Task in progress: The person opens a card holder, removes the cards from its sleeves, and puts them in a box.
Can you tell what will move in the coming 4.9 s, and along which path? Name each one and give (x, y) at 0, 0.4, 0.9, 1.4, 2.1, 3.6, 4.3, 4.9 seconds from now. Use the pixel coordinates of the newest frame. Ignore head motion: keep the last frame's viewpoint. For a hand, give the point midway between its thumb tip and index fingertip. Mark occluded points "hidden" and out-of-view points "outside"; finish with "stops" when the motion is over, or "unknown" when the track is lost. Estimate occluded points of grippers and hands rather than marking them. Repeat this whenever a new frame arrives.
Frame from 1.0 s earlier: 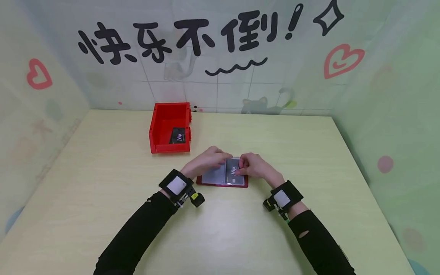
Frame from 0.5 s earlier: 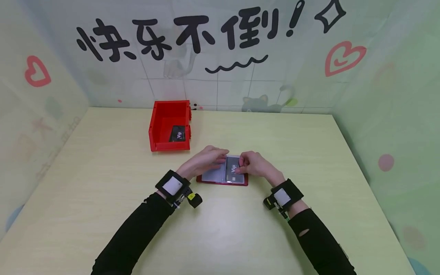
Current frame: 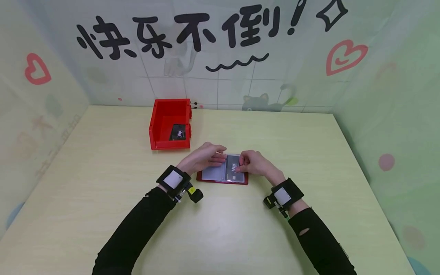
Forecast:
black VIP card: (234, 169) (234, 167) (234, 168) (228, 167) (221, 166) (178, 131) stops
left hand: (223, 149) (224, 159) (223, 161) (221, 163) (217, 158) (174, 123) (174, 124) (175, 134)

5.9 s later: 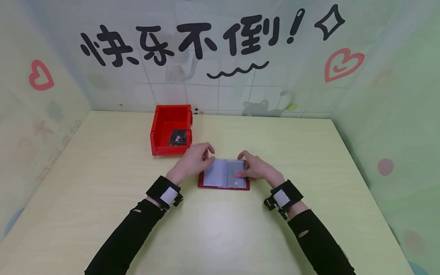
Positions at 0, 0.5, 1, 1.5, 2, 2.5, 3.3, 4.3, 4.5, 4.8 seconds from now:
left hand: (212, 156) (224, 171) (227, 172) (227, 171) (222, 163) (221, 162) (212, 160) (226, 164) stops
right hand: (234, 166) (234, 167) (237, 165) (237, 161) (236, 162) (226, 159) (231, 168) (237, 170) stops

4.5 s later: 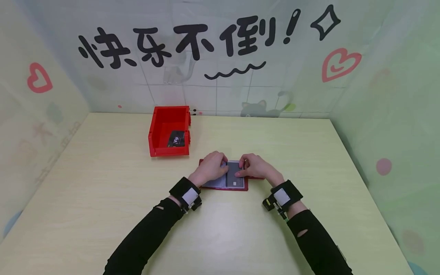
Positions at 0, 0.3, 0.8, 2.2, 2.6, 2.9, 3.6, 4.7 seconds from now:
plain black card with chip: (235, 175) (235, 175) (235, 174) (234, 174) (234, 174) (231, 174) (224, 173) (202, 161)
left hand: (224, 163) (225, 162) (224, 161) (225, 169) (223, 169) (222, 168) (218, 167) (199, 153)

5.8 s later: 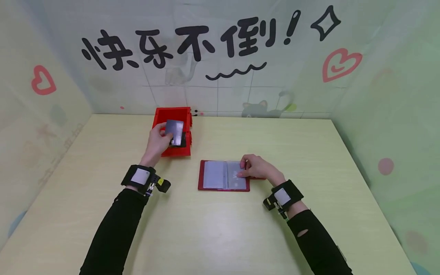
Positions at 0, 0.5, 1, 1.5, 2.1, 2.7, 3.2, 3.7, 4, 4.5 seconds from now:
left hand: (168, 129) (175, 130) (180, 141) (181, 144) (204, 146) (227, 174) unknown

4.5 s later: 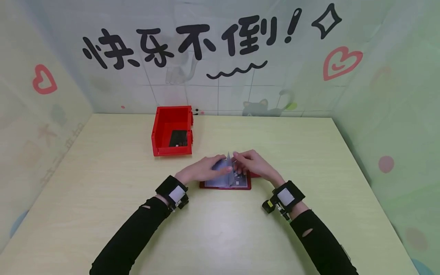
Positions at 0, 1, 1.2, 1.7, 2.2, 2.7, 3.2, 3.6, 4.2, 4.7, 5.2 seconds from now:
right hand: (230, 161) (237, 169) stops

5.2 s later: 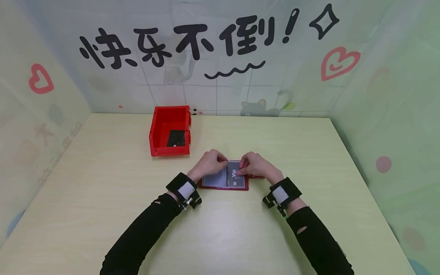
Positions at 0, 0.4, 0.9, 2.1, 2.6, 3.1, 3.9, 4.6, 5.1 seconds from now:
black VIP card: (235, 174) (236, 174) (235, 174) (226, 173) (223, 172) (212, 170) (171, 145) (174, 136) (178, 138)
left hand: (225, 162) (225, 162) (225, 162) (220, 161) (218, 163) (209, 160) (169, 134) (171, 130) (179, 137)

